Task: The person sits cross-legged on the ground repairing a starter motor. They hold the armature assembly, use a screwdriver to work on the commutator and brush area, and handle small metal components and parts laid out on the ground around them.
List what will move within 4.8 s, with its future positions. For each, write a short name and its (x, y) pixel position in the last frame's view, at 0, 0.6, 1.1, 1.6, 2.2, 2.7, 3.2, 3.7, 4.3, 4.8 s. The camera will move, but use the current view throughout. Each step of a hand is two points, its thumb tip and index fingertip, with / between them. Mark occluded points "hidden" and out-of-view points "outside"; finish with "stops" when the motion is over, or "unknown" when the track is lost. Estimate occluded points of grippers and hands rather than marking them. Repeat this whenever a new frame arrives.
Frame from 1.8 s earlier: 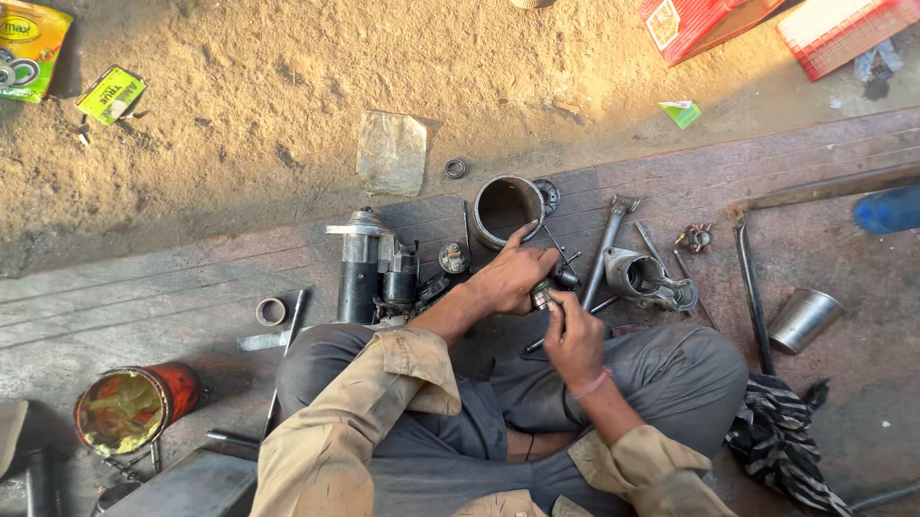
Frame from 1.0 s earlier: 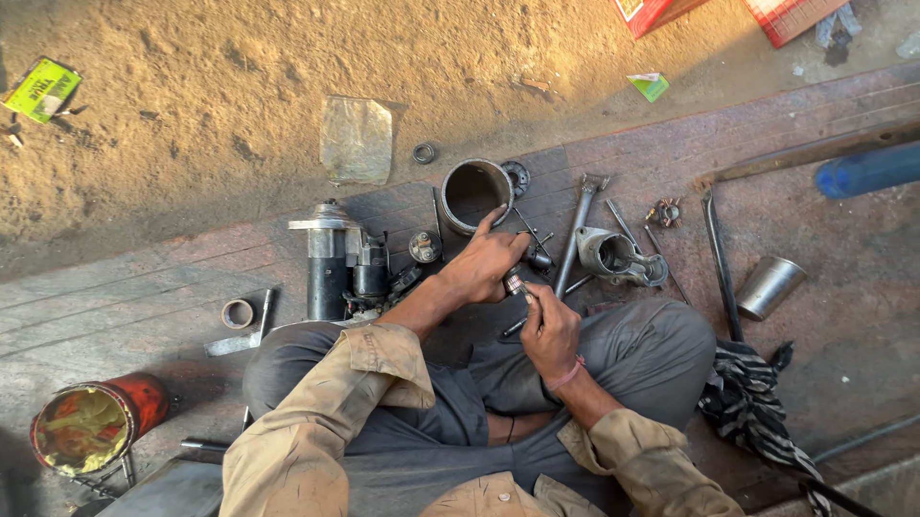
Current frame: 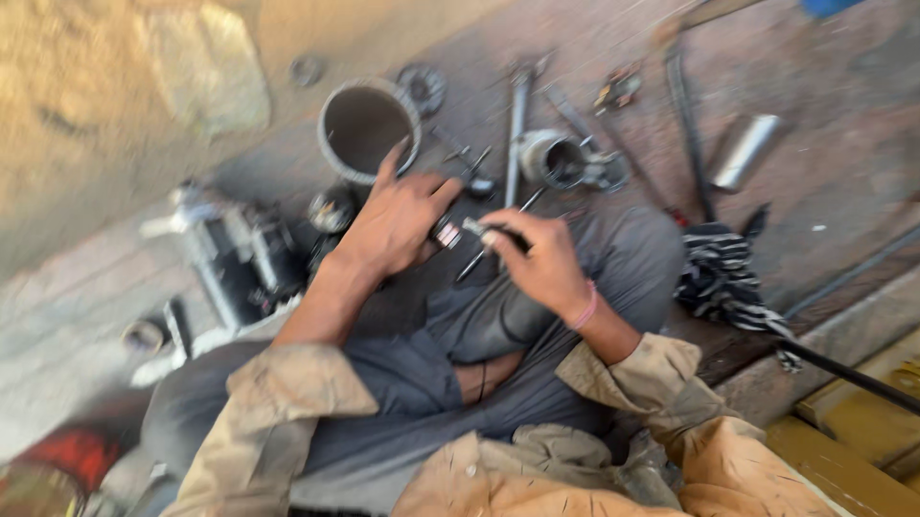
small black-handled screwdriver: (500, 236) (489, 241) (488, 242) (485, 248) (474, 250) stops
left hand: (426, 242)/(450, 197) (431, 234)/(447, 198) (426, 235)/(445, 197) (426, 235)/(443, 197) (426, 228)/(442, 196) stops
right hand: (487, 239)/(484, 222) (471, 238)/(470, 226) (470, 237)/(471, 228) (465, 243)/(469, 235) (461, 241)/(463, 233) (461, 243)/(465, 236) (456, 239)/(460, 232) (459, 242)/(462, 238) (461, 245)/(465, 239) (455, 240)/(459, 233)

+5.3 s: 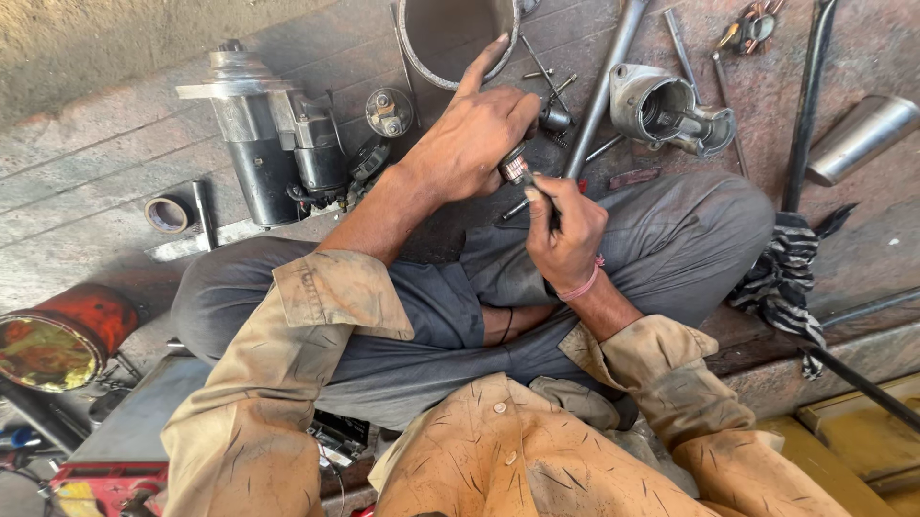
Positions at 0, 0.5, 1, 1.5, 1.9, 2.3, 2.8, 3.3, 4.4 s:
starter armature with copper commutator: (515, 167) (515, 168) (513, 168) (511, 166) (512, 166) (512, 169) (512, 164) (524, 149) (510, 166)
small black-handled screwdriver: (546, 204) (542, 203) (536, 197) (536, 201) (539, 199) (535, 197) (575, 177) (561, 181) (544, 185)
left hand: (504, 144)/(519, 126) (499, 148)/(519, 126) (498, 149)/(519, 130) (499, 154)/(514, 129) (500, 154)/(518, 127) (496, 166)/(524, 124) (489, 158)/(530, 117) (509, 133)/(525, 110) (508, 134)/(537, 112)
right hand: (530, 188)/(536, 180) (527, 188)/(533, 184) (520, 176)/(526, 172) (522, 184)/(528, 180) (525, 187)/(532, 184) (526, 182)/(529, 177) (565, 173)/(569, 169) (542, 172)/(547, 165) (532, 176)/(537, 173)

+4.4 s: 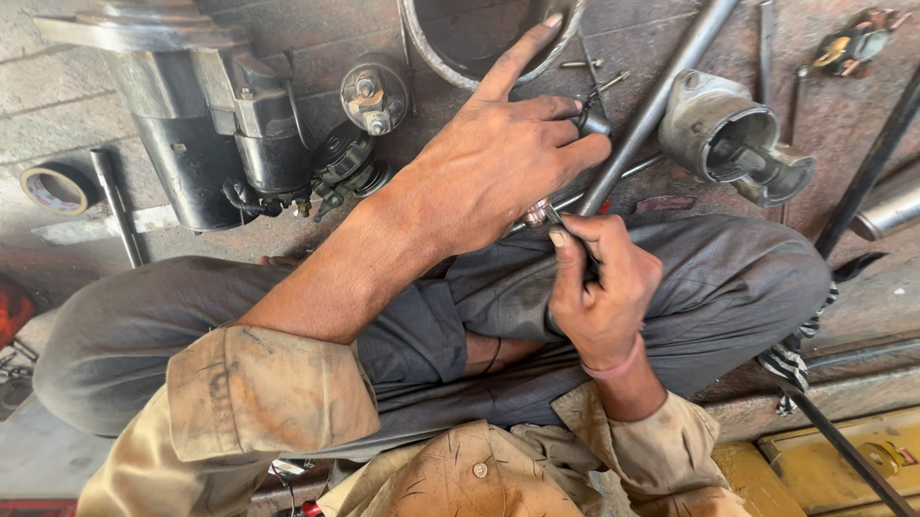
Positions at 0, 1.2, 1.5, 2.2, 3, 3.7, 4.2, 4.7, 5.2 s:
small black-handled screwdriver: (575, 241) (584, 257) (578, 256) (561, 263) (580, 256) (573, 258) (565, 259) (556, 257) (556, 254)
left hand: (539, 167)/(586, 146) (522, 180)/(590, 146) (518, 180)/(573, 152) (513, 193)/(561, 157) (519, 168)/(586, 156) (520, 166)/(580, 143) (520, 168)/(577, 149) (511, 169)/(580, 142) (514, 176)/(573, 145)
right hand: (561, 226)/(568, 224) (569, 238)/(575, 230) (562, 233)/(567, 227) (547, 241)/(555, 237) (557, 232)/(566, 225) (550, 237)/(561, 235) (548, 238)/(554, 231) (544, 235)/(552, 231) (542, 231)/(548, 223)

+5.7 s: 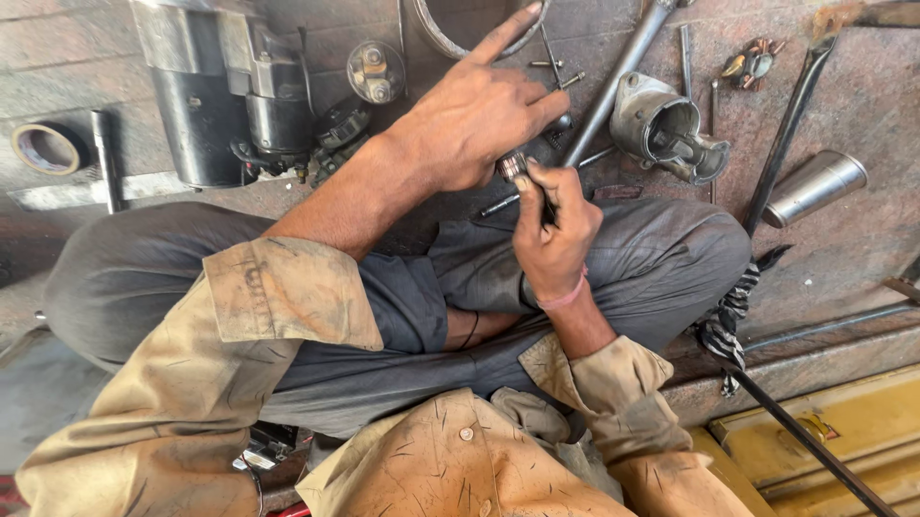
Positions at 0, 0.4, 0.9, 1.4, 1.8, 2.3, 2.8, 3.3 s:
small black-handled screwdriver: (543, 200) (541, 203) (549, 204) (547, 207) (541, 210) (523, 210) (523, 202) (525, 201)
left hand: (497, 130)/(551, 104) (494, 132)/(550, 109) (492, 138)/(544, 126) (503, 140)/(558, 128) (495, 149)/(558, 129) (501, 140)/(555, 121) (497, 142)/(554, 105) (499, 141)/(549, 109)
right hand: (525, 178)/(532, 171) (520, 179)/(529, 175) (529, 184)/(537, 183) (527, 188)/(535, 183) (519, 186)/(529, 183) (511, 189)/(517, 188) (512, 178)/(519, 173) (515, 181)/(518, 173)

